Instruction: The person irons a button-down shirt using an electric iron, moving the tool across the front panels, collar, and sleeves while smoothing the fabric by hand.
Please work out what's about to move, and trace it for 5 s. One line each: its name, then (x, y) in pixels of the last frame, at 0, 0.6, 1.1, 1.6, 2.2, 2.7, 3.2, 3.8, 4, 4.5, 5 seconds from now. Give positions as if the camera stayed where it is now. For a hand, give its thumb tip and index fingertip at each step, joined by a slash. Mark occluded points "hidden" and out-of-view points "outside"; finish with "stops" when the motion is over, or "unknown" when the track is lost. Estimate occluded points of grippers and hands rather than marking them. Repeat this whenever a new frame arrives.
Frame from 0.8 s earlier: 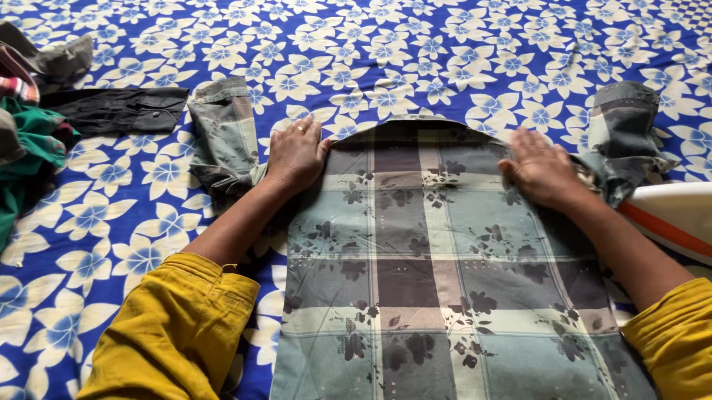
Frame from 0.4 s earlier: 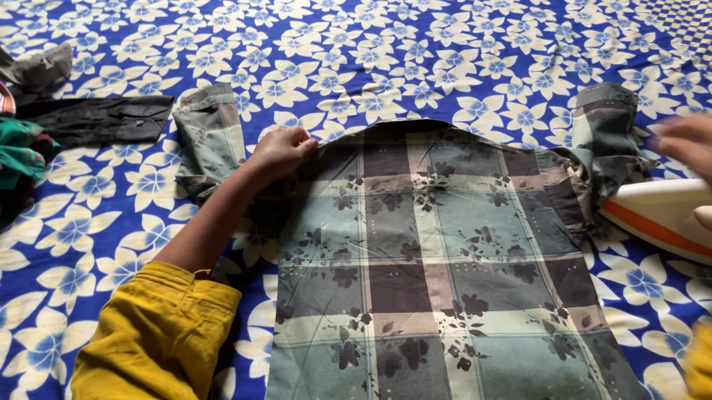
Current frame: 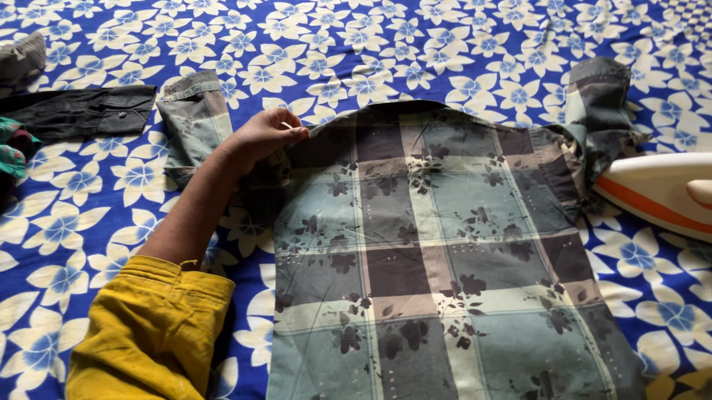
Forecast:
white and orange electric iron: (667, 193) (609, 233) (516, 168) (534, 238) (525, 202) (507, 162) (563, 205) (556, 207) (537, 194) (490, 174) (435, 188)
left hand: (306, 134)/(303, 135) (305, 133)/(302, 134) (300, 135)/(299, 138) (365, 178)/(358, 152) (333, 151)/(319, 128) (303, 138)/(297, 142) (302, 135)/(295, 138) (298, 138)/(292, 137) (295, 138)/(291, 139) (298, 137)/(291, 138) (299, 148)/(292, 146)
right hand: (572, 136)/(580, 108) (619, 221)/(630, 159) (510, 145)/(511, 111) (528, 216)/(522, 159) (521, 182)/(512, 131) (499, 141)/(498, 99) (558, 186)/(560, 140) (561, 187)/(542, 136) (541, 181)/(514, 132) (493, 160)/(474, 121) (426, 167)/(411, 132)

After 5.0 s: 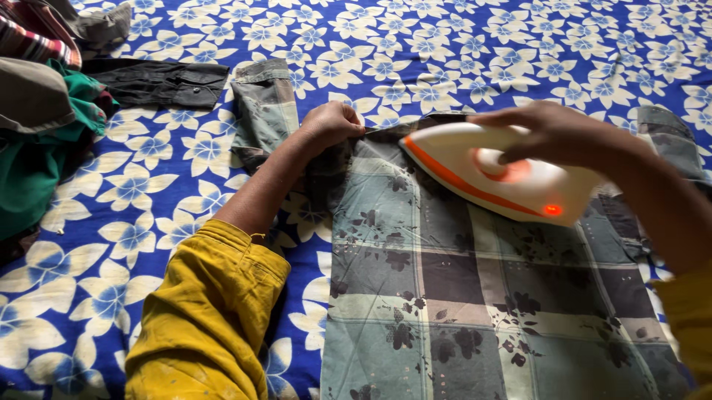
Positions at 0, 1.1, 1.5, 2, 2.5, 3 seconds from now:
white and orange electric iron: (503, 171) (489, 166) (447, 156) (498, 199) (455, 179) (429, 176)
left hand: (363, 134)/(356, 132) (359, 113)/(348, 120) (347, 135)/(338, 135) stops
right hand: (492, 154)/(478, 122) (478, 152)/(457, 121) (437, 148)/(411, 104) (482, 180)/(462, 134) (444, 157)/(428, 118) (417, 150)/(399, 113)

